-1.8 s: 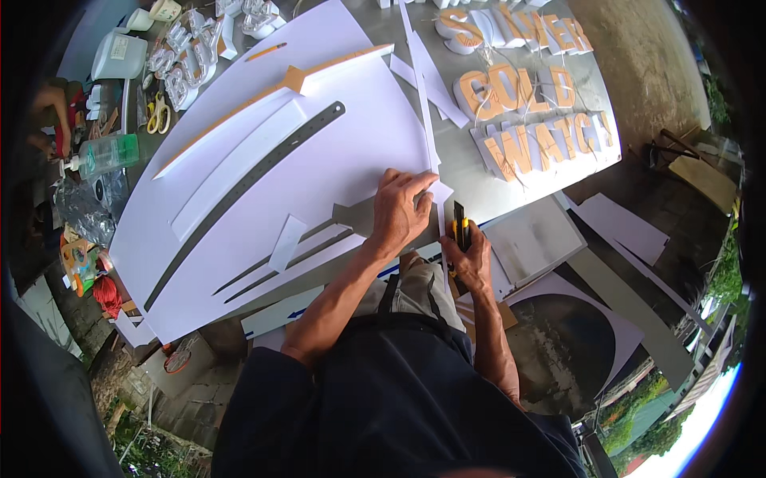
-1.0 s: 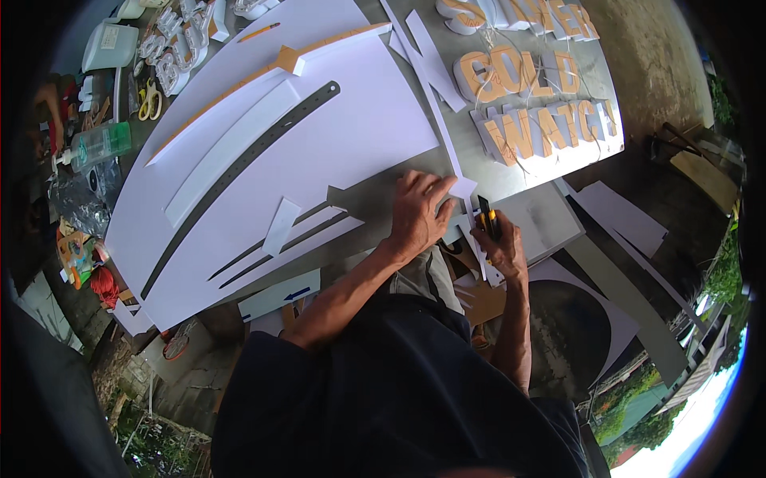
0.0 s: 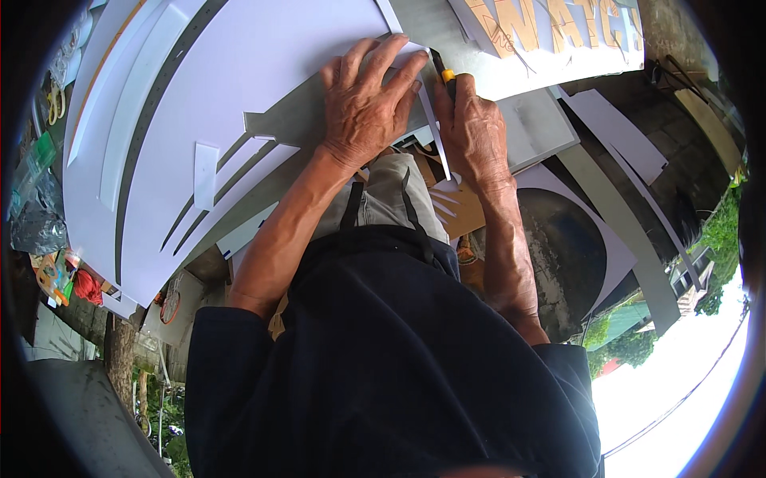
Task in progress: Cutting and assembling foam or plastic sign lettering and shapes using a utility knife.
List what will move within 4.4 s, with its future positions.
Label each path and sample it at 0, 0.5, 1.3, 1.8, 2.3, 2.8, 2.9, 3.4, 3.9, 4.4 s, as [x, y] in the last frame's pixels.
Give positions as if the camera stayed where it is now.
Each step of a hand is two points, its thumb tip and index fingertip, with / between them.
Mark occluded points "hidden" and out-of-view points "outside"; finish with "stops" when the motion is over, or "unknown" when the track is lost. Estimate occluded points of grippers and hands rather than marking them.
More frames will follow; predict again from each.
yellow and black utility knife: [448, 79] [446, 78] [447, 79] [448, 102] [455, 111] [443, 121] [440, 127] [445, 190] [462, 167] [379, 68]
thin flat white strip with diamond: [397, 33] [396, 32] [397, 32] [394, 30] [389, 18] [379, 23] [378, 30] [416, 99] [295, 112] [156, 195]
left hand: [412, 85]/[424, 61] [411, 85]/[423, 61] [411, 85]/[424, 61] [401, 71]/[410, 45] [355, 48]/[369, 30] [377, 61]/[377, 42] [373, 62]/[380, 46] [419, 85]/[427, 88] [280, 106]/[302, 95] [143, 194]/[151, 177]
right hand: [436, 91]/[458, 97] [436, 89]/[457, 97] [436, 90]/[456, 97] [442, 113]/[461, 122] [435, 131]/[450, 128] [418, 161]/[430, 145] [418, 170]/[430, 153] [423, 216]/[435, 205] [436, 191]/[442, 183] [363, 106]/[358, 69]

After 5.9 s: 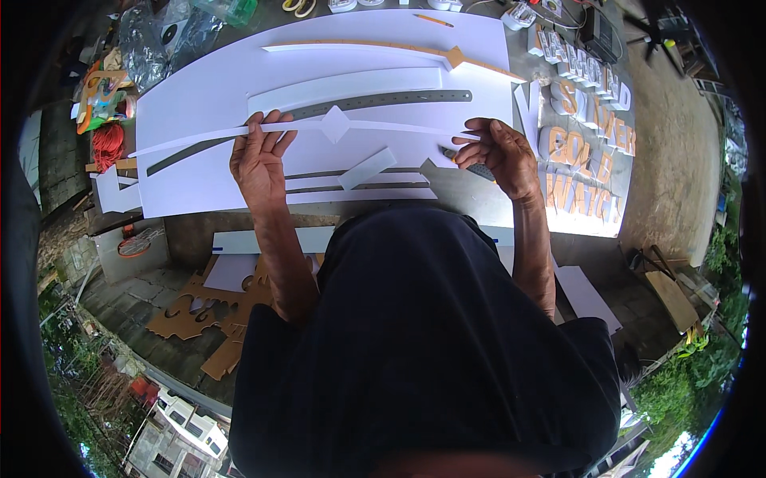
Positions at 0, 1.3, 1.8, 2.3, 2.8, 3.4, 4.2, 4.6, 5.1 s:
yellow and black utility knife: [469, 164] [454, 165] [453, 155] [468, 167] stops
thin flat white strip with diamond: [299, 124] [304, 140] [330, 164] [304, 158] [304, 151] [304, 144] [317, 152] [317, 156] [318, 159]
long white 3D diamond ornament with brown paper face: [401, 48] [401, 48] [401, 48] [401, 48] [405, 50] [362, 96] [316, 135] [313, 140] [312, 147]
left hand: [252, 128]/[262, 113] [265, 137]/[277, 122] [286, 161]/[291, 157] [265, 142]/[275, 128] [245, 144]/[261, 118] [262, 129]/[268, 120] [269, 139]/[279, 123] [270, 148]/[282, 129] [278, 147]/[289, 132]
right hand: [499, 122]/[468, 125] [470, 158]/[464, 152] [466, 165]/[462, 160] [473, 79]/[473, 54] [465, 68]/[467, 60] [419, 122]/[420, 119] [382, 155]/[389, 148] [375, 160]/[383, 153] [376, 166]/[384, 161]

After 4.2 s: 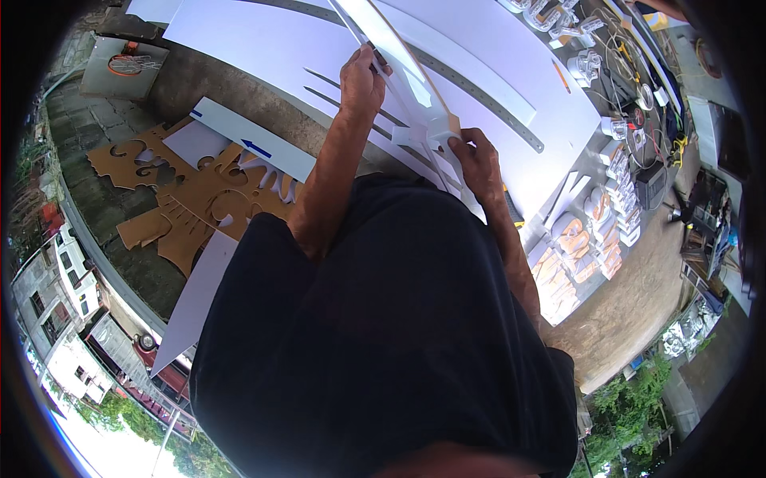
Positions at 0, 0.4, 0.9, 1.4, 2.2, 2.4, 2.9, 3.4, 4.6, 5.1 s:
thin flat white strip with diamond: [393, 91] [388, 94] [388, 97] [394, 81] [417, 62] [415, 57] [384, 37] [380, 39] [409, 59] [408, 62]
long white 3D diamond ornament with brown paper face: [413, 78] [404, 79] [392, 82] [397, 74] [421, 62] [423, 60] [387, 39] [384, 41] [412, 59] [412, 63]
left hand: [361, 45]/[380, 40] [352, 53]/[376, 47] [361, 59]/[382, 55] [358, 40]/[382, 36] [379, 7]/[406, 17] outside/[394, 6] outside outside outside/[350, 11] [364, 4]/[360, 11]
right hand: [453, 139]/[457, 137] [441, 138]/[448, 136] [436, 143]/[443, 143] [442, 137]/[447, 137] [461, 121]/[444, 123] [461, 116]/[443, 123] [504, 141]/[472, 137] [500, 149]/[476, 144] [453, 129]/[463, 128] [456, 127]/[462, 126]

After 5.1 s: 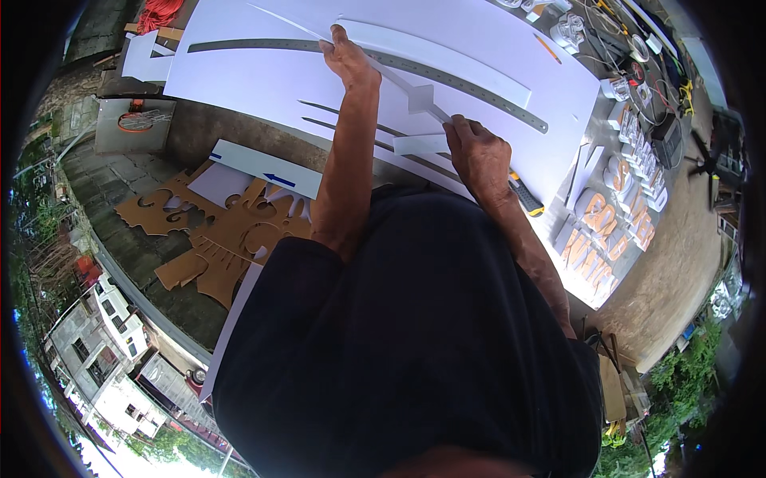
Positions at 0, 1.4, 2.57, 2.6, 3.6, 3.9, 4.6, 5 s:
thin flat white strip with diamond: [390, 74] [401, 69] [385, 67] [385, 66] [384, 61] stops
long white 3D diamond ornament with brown paper face: [393, 74] [404, 67] [391, 68] [391, 67] [390, 60] stops
left hand: [335, 28]/[336, 35] [422, 42]/[397, 39] [418, 49]/[393, 38] [417, 48]/[393, 38] [403, 38]/[376, 35] [400, 38]/[373, 34] [406, 39]/[379, 36] [405, 41]/[378, 39]
right hand: [449, 127]/[456, 125] [455, 125]/[464, 128] [477, 117]/[457, 131] [476, 120]/[457, 134] [473, 153]/[450, 147] [479, 146]/[448, 147] [480, 158]/[452, 158] [472, 161]/[450, 158]

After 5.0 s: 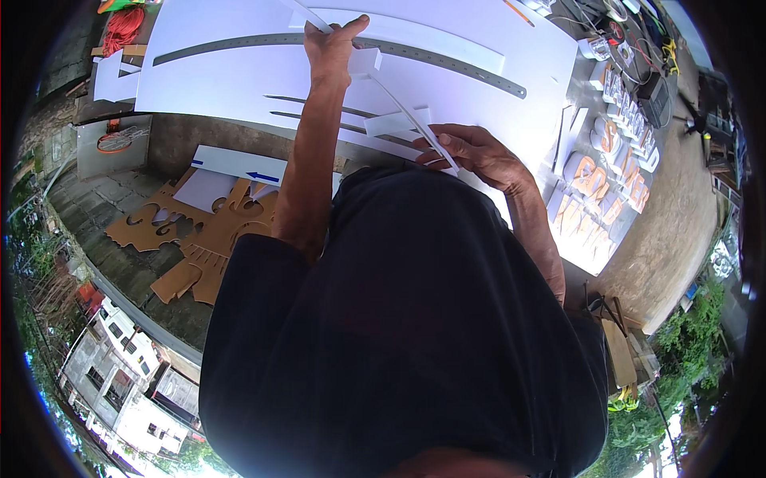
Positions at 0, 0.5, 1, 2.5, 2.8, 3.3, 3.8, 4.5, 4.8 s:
thin flat white strip with diamond: [341, 43] [345, 44] [342, 43] [350, 43] [342, 29] [337, 37] [340, 40] [311, 47] [312, 32]
long white 3D diamond ornament with brown paper face: [346, 41] [350, 42] [345, 40] [352, 38] [346, 24] [329, 32] [332, 49] [302, 56] [301, 49]
left hand: [363, 20]/[336, 23] [370, 22]/[343, 25] [372, 23]/[343, 23] [384, 28]/[359, 24] [374, 8]/[355, 8] [350, 12]/[335, 12] [337, 47]/[357, 50] [306, 45]/[311, 37] [294, 32]/[299, 26]
right hand: [445, 134]/[424, 133] [441, 138]/[423, 137] [437, 131]/[420, 136] [420, 109]/[412, 119] [425, 105]/[416, 117] [400, 101]/[421, 53] [397, 98]/[395, 70] [383, 100]/[370, 71] [371, 90]/[358, 60]

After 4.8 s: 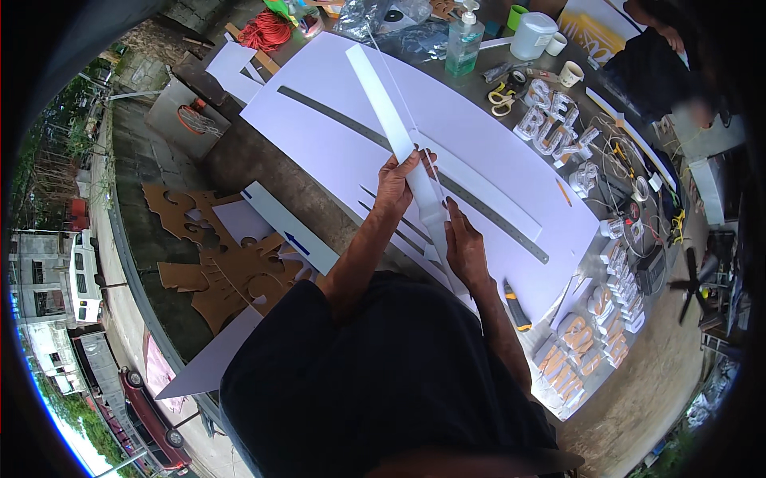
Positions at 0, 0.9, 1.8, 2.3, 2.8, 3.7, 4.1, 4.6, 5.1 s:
thin flat white strip with diamond: [427, 161] [412, 131] [406, 145] [411, 150] [412, 150] [407, 152] [412, 153] stops
long white 3D diamond ornament with brown paper face: [414, 170] [403, 134] [398, 148] [403, 152] [403, 152] [399, 153] [404, 154] stops
left hand: [415, 154]/[417, 149] [408, 125]/[413, 116] [398, 126]/[402, 114] [403, 122]/[406, 111] [405, 123]/[408, 112] [394, 120]/[397, 111] [398, 120]/[400, 112] stops
right hand: [448, 225]/[450, 200] [407, 173]/[426, 171] [397, 187]/[422, 183] [433, 190]/[416, 199] [415, 188]/[410, 205] [432, 269]/[433, 265] [432, 269]/[431, 266] [429, 260]/[428, 257] [430, 260]/[426, 258]

